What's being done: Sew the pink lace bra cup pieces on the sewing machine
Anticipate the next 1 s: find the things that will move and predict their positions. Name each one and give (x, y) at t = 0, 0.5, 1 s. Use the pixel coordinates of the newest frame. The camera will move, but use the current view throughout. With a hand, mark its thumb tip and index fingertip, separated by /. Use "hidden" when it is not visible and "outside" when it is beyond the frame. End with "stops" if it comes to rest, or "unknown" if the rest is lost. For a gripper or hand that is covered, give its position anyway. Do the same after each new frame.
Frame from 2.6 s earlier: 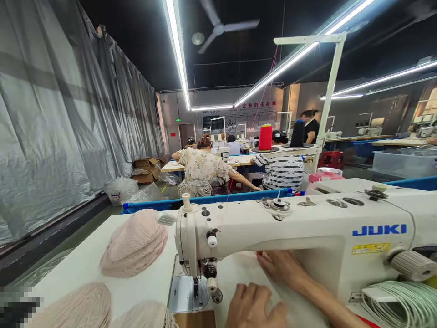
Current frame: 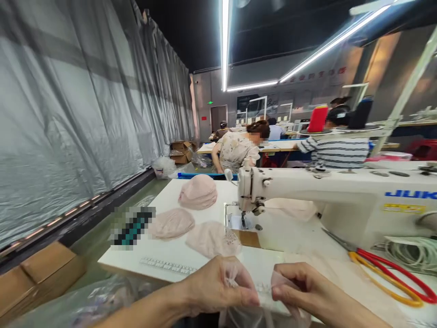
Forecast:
sheer pale pink mesh piece: (263, 305) outside (231, 260)
left hand: (270, 302)/(256, 298) outside (218, 244)/(208, 252)
right hand: (265, 286)/(286, 303) (236, 281)/(256, 305) (243, 243)/(253, 262)

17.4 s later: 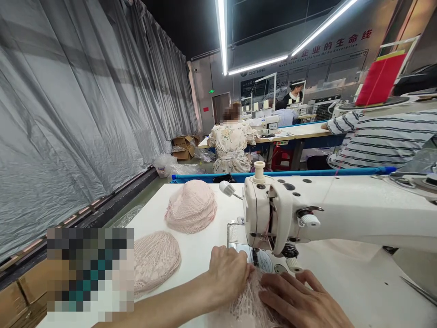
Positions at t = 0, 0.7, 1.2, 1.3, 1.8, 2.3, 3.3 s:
pink lace bra cup piece: (249, 303) (254, 287) (263, 272) (264, 272) (264, 274) (264, 272) (263, 270)
left hand: (248, 261)/(240, 267) (250, 266)/(248, 256) (273, 314)/(259, 295) (276, 323)/(261, 301) (264, 281)/(260, 282) (266, 288)/(269, 297) (265, 287)/(264, 290)

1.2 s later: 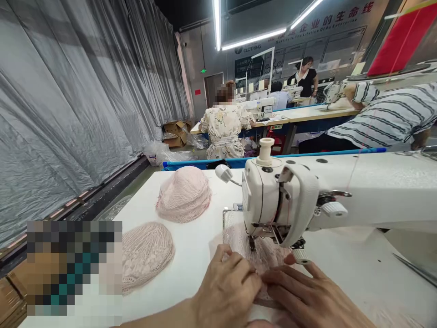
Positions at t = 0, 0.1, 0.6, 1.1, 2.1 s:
left hand: (271, 303)/(257, 283) (274, 311)/(258, 289) (261, 269)/(258, 270) (265, 278)/(267, 285) (264, 276)/(261, 278)
right hand: (276, 313)/(266, 295) (278, 290)/(268, 298) (277, 283)/(269, 280) (291, 288)/(279, 307) (270, 322)/(264, 269)

